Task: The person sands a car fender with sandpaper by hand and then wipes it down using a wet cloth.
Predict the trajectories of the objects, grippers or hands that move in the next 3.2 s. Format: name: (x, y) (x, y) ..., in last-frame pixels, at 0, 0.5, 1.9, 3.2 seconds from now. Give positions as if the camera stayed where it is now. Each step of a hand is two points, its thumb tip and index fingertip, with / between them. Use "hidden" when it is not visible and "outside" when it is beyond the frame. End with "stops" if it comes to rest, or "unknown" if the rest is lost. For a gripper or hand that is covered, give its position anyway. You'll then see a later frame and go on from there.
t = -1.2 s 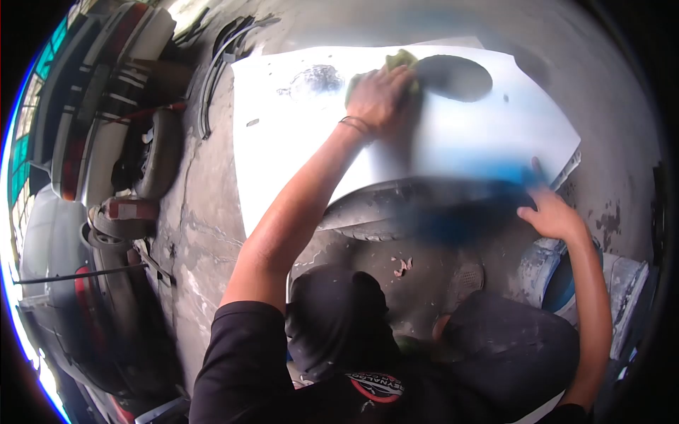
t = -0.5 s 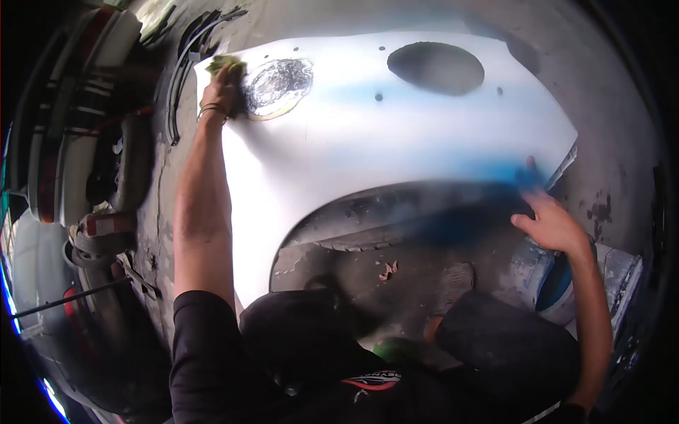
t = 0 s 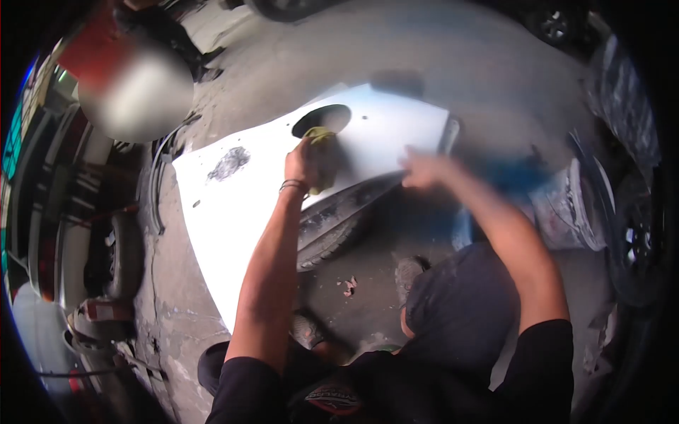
yellow-green cloth: (321, 152) (485, 144) hidden hidden
left hand: (311, 153)/(313, 139) (452, 126)/(453, 122) (193, 313)/(190, 301) (263, 342)/(226, 339)
right hand: (404, 186)/(401, 160) (494, 132)/(487, 111) (464, 111)/(480, 126) (329, 251)/(321, 233)

